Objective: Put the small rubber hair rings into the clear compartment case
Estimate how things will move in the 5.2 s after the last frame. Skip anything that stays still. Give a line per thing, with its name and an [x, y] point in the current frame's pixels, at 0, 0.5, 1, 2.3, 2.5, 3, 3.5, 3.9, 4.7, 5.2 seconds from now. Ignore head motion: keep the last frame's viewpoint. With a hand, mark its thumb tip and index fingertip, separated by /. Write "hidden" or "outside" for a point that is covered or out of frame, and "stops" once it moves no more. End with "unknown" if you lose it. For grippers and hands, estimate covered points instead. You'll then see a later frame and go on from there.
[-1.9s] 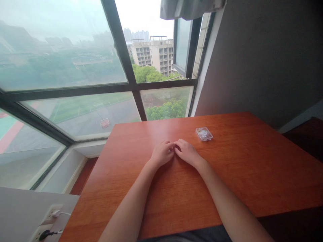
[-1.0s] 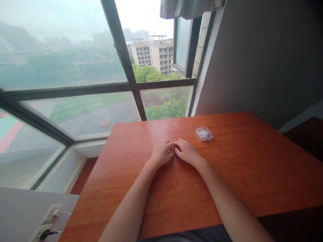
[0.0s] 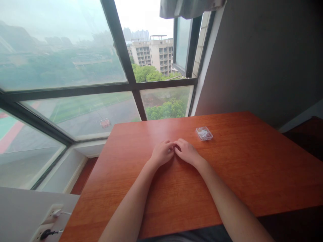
clear plastic compartment case: [204, 134] [204, 134] [204, 134] [203, 133] [203, 133] [202, 133] [195, 133] [176, 140] [172, 143] [168, 142]
clear plastic case lid: [204, 132] [204, 132] [204, 132] [202, 131] [202, 131] [202, 131] [194, 131] [175, 137] [172, 141] [172, 138]
left hand: [172, 151]/[175, 150] [172, 151]/[174, 150] [172, 150]/[175, 150] [172, 150]/[175, 150] [172, 151]/[176, 150] [172, 150]/[176, 150] [173, 150]/[176, 150] [166, 145]/[168, 140] [174, 152]/[169, 134] [174, 150]/[168, 135]
right hand: [175, 148]/[173, 148] [175, 148]/[173, 148] [175, 148]/[173, 148] [201, 137]/[205, 134] [201, 137]/[205, 133] [201, 137]/[205, 134] [192, 137]/[198, 135] [174, 145]/[181, 142] [170, 146]/[177, 148] [172, 143]/[178, 146]

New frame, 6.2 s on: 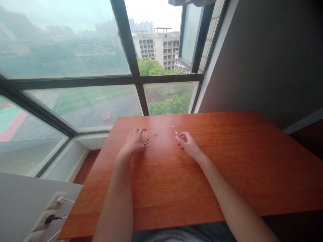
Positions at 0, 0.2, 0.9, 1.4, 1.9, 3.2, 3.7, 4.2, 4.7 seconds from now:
clear plastic compartment case: [144, 136] [144, 136] [145, 132] [145, 129] [150, 124] [150, 127] stops
clear plastic case lid: [175, 132] [175, 133] [181, 129] [180, 130] [179, 137] [156, 137] stops
left hand: [142, 144]/[147, 131] [142, 143]/[146, 129] [167, 130]/[169, 125] [150, 136]/[147, 122] [155, 130]/[148, 117] [145, 139]/[145, 135] [176, 149]/[177, 149] stops
right hand: [177, 139]/[179, 138] [176, 139]/[178, 138] [181, 134]/[183, 133] [181, 135]/[183, 133] [182, 135]/[180, 138] [169, 151]/[163, 150] [178, 144]/[173, 146] stops

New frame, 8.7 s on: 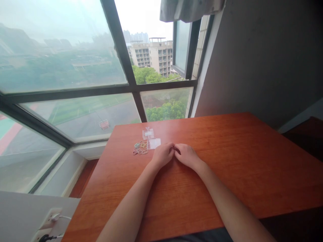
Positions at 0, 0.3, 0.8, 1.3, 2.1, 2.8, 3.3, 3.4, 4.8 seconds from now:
clear plastic compartment case: [148, 134] [148, 134] [148, 134] [148, 134] [148, 133] [163, 137] [161, 137] [160, 137] [158, 143]
clear plastic case lid: [154, 143] [154, 143] [154, 143] [154, 143] [154, 143] [168, 148] [172, 150] [172, 150] [176, 147]
bunch of small colorful rubber hair rings: [141, 148] [141, 148] [141, 148] [141, 148] [145, 148] [159, 153] [167, 157] stops
left hand: [172, 150]/[174, 151] [172, 150]/[174, 151] [172, 150]/[173, 151] [172, 150]/[174, 150] [144, 136]/[142, 132] [161, 141]/[162, 138] [157, 140]/[159, 139] [156, 140]/[158, 139] [158, 156]/[156, 151]
right hand: [176, 151]/[173, 151] [176, 151]/[174, 152] [175, 151]/[174, 152] [176, 151]/[173, 152] [176, 151]/[174, 153] [175, 149]/[173, 145] [181, 148]/[180, 148] [181, 148]/[180, 148] [185, 146]/[183, 145]

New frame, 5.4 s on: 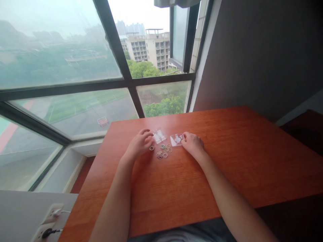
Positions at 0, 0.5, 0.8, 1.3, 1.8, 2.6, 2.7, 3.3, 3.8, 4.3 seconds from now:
left hand: [153, 141]/[153, 138] [159, 151]/[160, 152] [161, 147]/[164, 146] [160, 143]/[161, 143] [161, 143]/[164, 144] [160, 151]/[157, 145] [161, 161]/[160, 152] [161, 147]/[162, 147] [160, 144]/[161, 144] [160, 146]/[161, 147]
right hand: [184, 139]/[184, 138] [184, 139]/[184, 138] [184, 139]/[184, 138] [184, 137]/[183, 135] [183, 139]/[180, 138] [175, 145]/[173, 143] [171, 149]/[169, 146] [173, 148]/[170, 148] [177, 142]/[175, 138] [176, 144]/[173, 145]

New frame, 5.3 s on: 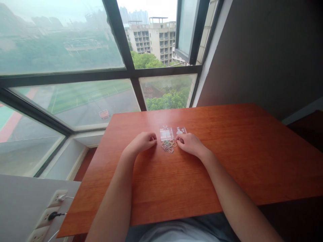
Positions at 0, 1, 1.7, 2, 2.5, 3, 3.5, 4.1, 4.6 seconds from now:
left hand: [156, 141]/[156, 143] [157, 133]/[158, 133] [163, 133]/[164, 133] [160, 132]/[161, 132] [161, 132]/[162, 132] [171, 134]/[171, 135] [169, 136]/[170, 138] [158, 127]/[157, 128] [159, 128]/[159, 128]
right hand: [179, 142]/[177, 143] [172, 146]/[171, 146] [172, 146]/[171, 146] [172, 146]/[171, 145] [173, 144]/[172, 144] [174, 136]/[174, 137] [175, 136]/[174, 136] [174, 138]/[173, 138] [172, 142]/[170, 142]

